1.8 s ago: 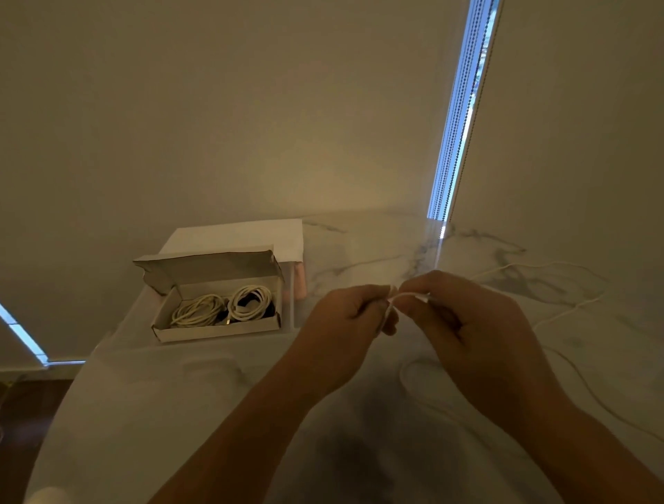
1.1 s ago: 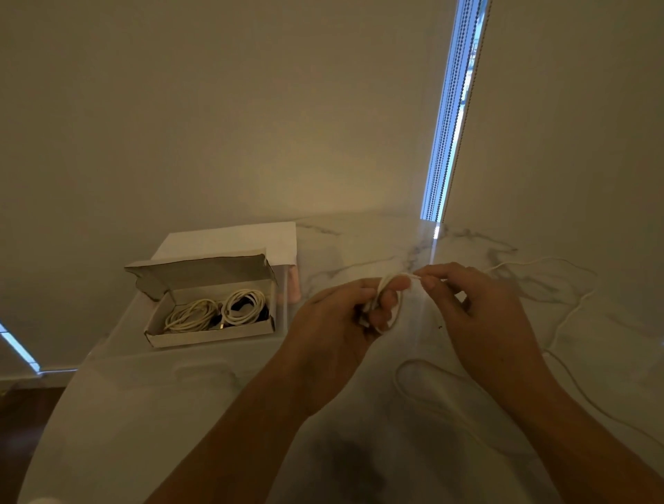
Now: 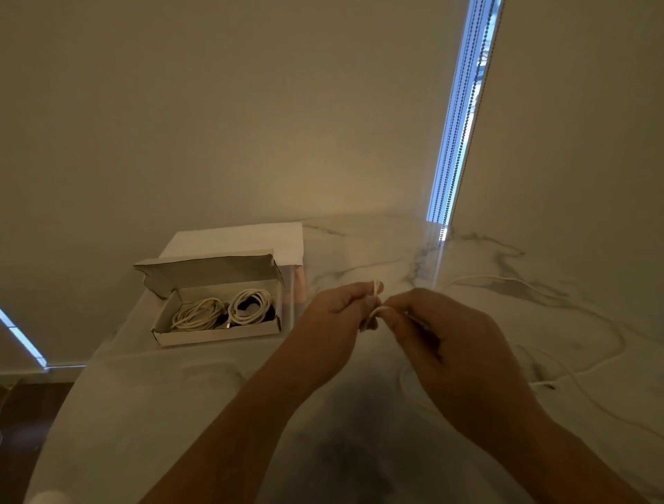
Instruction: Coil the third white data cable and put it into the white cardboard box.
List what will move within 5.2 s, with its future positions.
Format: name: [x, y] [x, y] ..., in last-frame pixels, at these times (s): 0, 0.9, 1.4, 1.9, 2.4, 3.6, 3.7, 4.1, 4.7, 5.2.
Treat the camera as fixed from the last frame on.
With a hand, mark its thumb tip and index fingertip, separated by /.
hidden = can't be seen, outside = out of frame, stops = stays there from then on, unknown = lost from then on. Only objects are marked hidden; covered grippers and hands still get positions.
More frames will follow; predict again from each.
white data cable: [376, 308] [378, 291] [332, 283] [388, 316] [387, 314] [337, 285] [352, 290] [388, 312] [387, 309] [326, 266]
left hand: [368, 292]/[389, 297] [361, 277]/[394, 273] [326, 266]/[338, 252] [377, 302]/[400, 320] [378, 291]/[403, 309] [331, 266]/[345, 253] [350, 274]/[370, 276] [377, 299]/[402, 320] [378, 289]/[406, 294] [310, 250]/[331, 243]
right hand: [384, 315]/[380, 318] [414, 295]/[402, 280] [346, 358]/[341, 344] [407, 303]/[412, 306] [428, 287]/[419, 287] [352, 361]/[345, 354] [366, 344]/[360, 349] [416, 300]/[415, 296] [431, 293]/[423, 291] [387, 319]/[377, 301]

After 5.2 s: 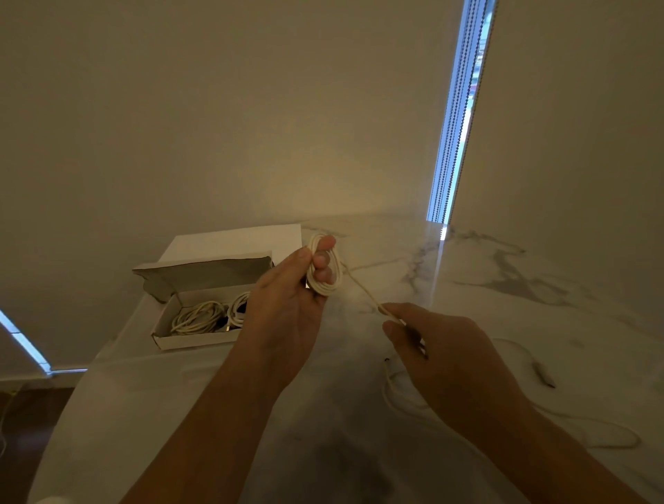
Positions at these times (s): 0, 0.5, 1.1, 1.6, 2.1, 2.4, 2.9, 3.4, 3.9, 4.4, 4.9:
white data cable: [325, 267] [344, 283] [388, 314] [378, 295] [336, 268] [324, 266] [326, 275] [375, 306] [393, 310] [356, 288] [342, 285]
left hand: [308, 252]/[329, 244] [341, 272]/[363, 272] [382, 287]/[415, 313] [368, 272]/[397, 279] [322, 253]/[347, 242] [311, 253]/[326, 245] [327, 267]/[335, 252] [365, 293]/[375, 323] [396, 309]/[406, 327] [350, 259]/[380, 273] [329, 251]/[360, 263]
right hand: [385, 320]/[376, 302] [349, 361]/[337, 357] [431, 288]/[447, 295] [430, 284]/[417, 280] [394, 313]/[383, 277] [376, 328]/[363, 284] [345, 367]/[374, 368] [387, 322]/[391, 330] [413, 311]/[427, 315] [409, 303]/[417, 314] [396, 318]/[414, 338]

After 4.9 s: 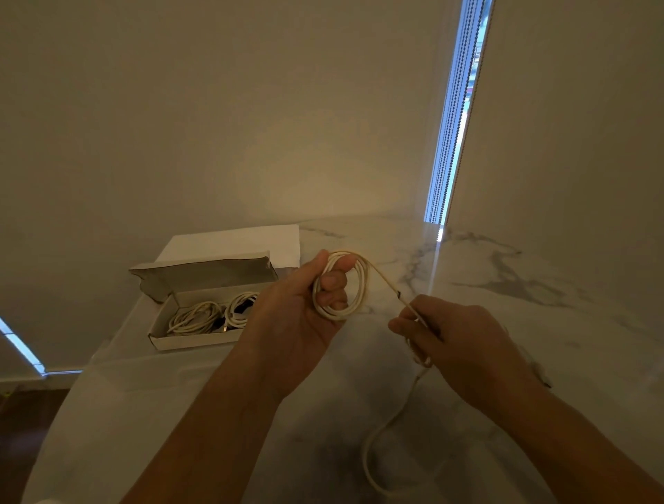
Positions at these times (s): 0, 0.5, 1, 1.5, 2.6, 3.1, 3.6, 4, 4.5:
white data cable: [340, 285] [343, 278] [337, 274] [342, 283] [378, 325] [358, 305] [344, 283] [331, 269] [315, 260]
left hand: [327, 251]/[358, 264] [324, 261]/[351, 255] [320, 258]/[337, 249] [340, 273]/[354, 266] [389, 296]/[404, 321] [355, 271]/[385, 289] [326, 253]/[363, 257] [310, 248]/[340, 243] [295, 242]/[313, 235]
right hand: [394, 319]/[412, 338] [392, 351]/[390, 358] [367, 341]/[424, 386] [338, 410]/[393, 408] [420, 296]/[399, 274] [407, 299]/[387, 275] [397, 305]/[385, 269] [392, 316]/[377, 271] [377, 329]/[357, 285]

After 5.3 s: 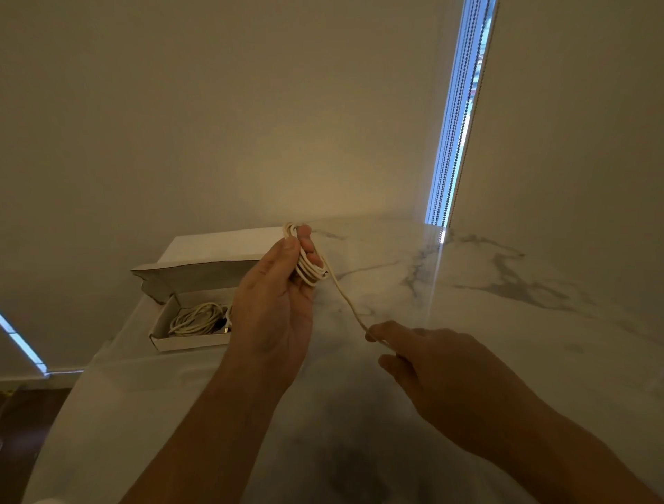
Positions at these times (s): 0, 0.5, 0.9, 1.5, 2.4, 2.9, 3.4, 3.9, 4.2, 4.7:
white data cable: [308, 260] [344, 281] [375, 322] [369, 290] [350, 291] [329, 275] [317, 264] [320, 266] [343, 276] [366, 341]
left hand: [295, 244]/[307, 232] [347, 269]/[364, 281] [376, 298]/[382, 335] [368, 278]/[389, 294] [343, 259]/[366, 271] [311, 249]/[339, 247] [301, 245]/[321, 237] [315, 253]/[326, 240] [350, 273]/[355, 258] [392, 303]/[394, 339]
right hand: [377, 348]/[361, 321] [359, 370]/[342, 355] [402, 322]/[395, 323] [414, 316]/[417, 313] [419, 301]/[403, 300] [409, 315]/[395, 293] [389, 326]/[375, 288] [360, 347]/[344, 313] [364, 355]/[348, 353] [393, 323]/[407, 330]

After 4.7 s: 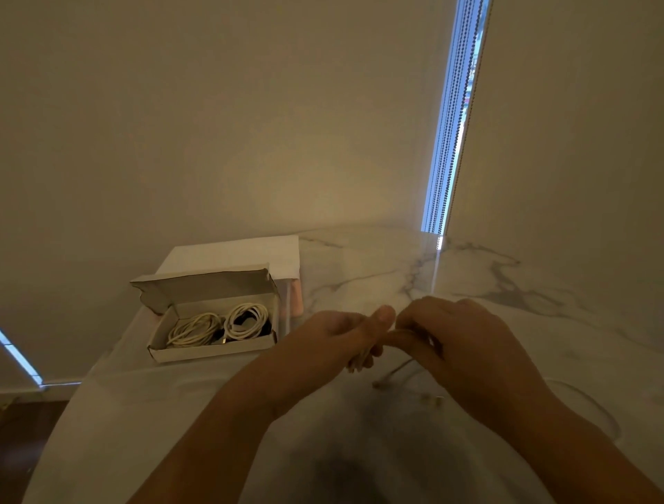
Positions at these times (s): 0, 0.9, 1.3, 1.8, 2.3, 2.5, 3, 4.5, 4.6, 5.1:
white data cable: [363, 351] [348, 309] [352, 314] [320, 287] [316, 282] [330, 288] [365, 346] [407, 334] [407, 334] [397, 333]
left hand: [388, 313]/[391, 349] [348, 286]/[372, 298] [351, 283]/[375, 298] [303, 264]/[329, 258] [305, 264]/[319, 258] [331, 276]/[342, 266] [381, 305]/[390, 340] [400, 328]/[425, 338] [400, 325]/[421, 330] [388, 309]/[394, 331]
right hand: [389, 334]/[403, 340] [400, 322]/[410, 330] [410, 317]/[407, 323] [391, 324]/[378, 293] [363, 369]/[342, 345] [359, 382]/[340, 368] [378, 340]/[380, 342] [420, 303]/[415, 299] [421, 303]/[416, 300] [419, 312]/[400, 318]

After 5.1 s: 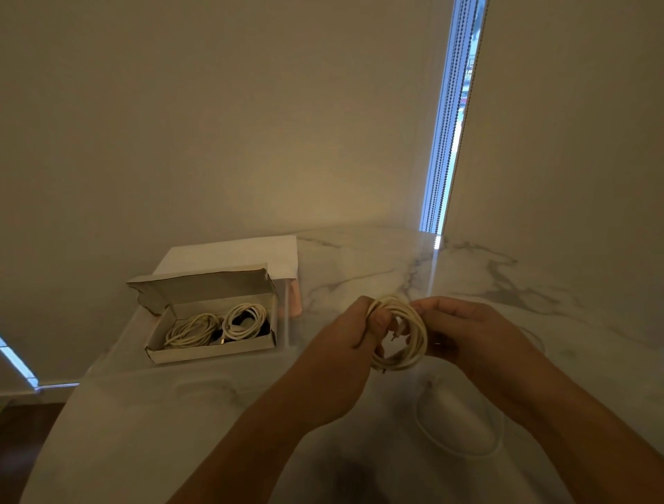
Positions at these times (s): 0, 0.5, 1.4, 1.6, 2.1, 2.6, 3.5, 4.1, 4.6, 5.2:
white data cable: [396, 333] [392, 332] [379, 326] [381, 328] [394, 324] [389, 313] [390, 291] [384, 293] [367, 291] [189, 309]
left hand: [387, 308]/[393, 330] [380, 313]/[390, 321] [373, 301]/[375, 289] [381, 306]/[373, 284] [393, 337]/[391, 315] [383, 322]/[384, 304] [384, 301]/[383, 275] [379, 298]/[380, 276] [359, 288]/[366, 275] [168, 299]/[190, 297]
right hand: [418, 311]/[399, 317] [381, 342]/[384, 322] [405, 310]/[404, 303] [422, 295]/[425, 290] [461, 273]/[461, 272] [466, 271]/[468, 271] [419, 303]/[418, 301] [418, 297]/[405, 297] [388, 297]/[389, 296] [206, 305]/[219, 314]

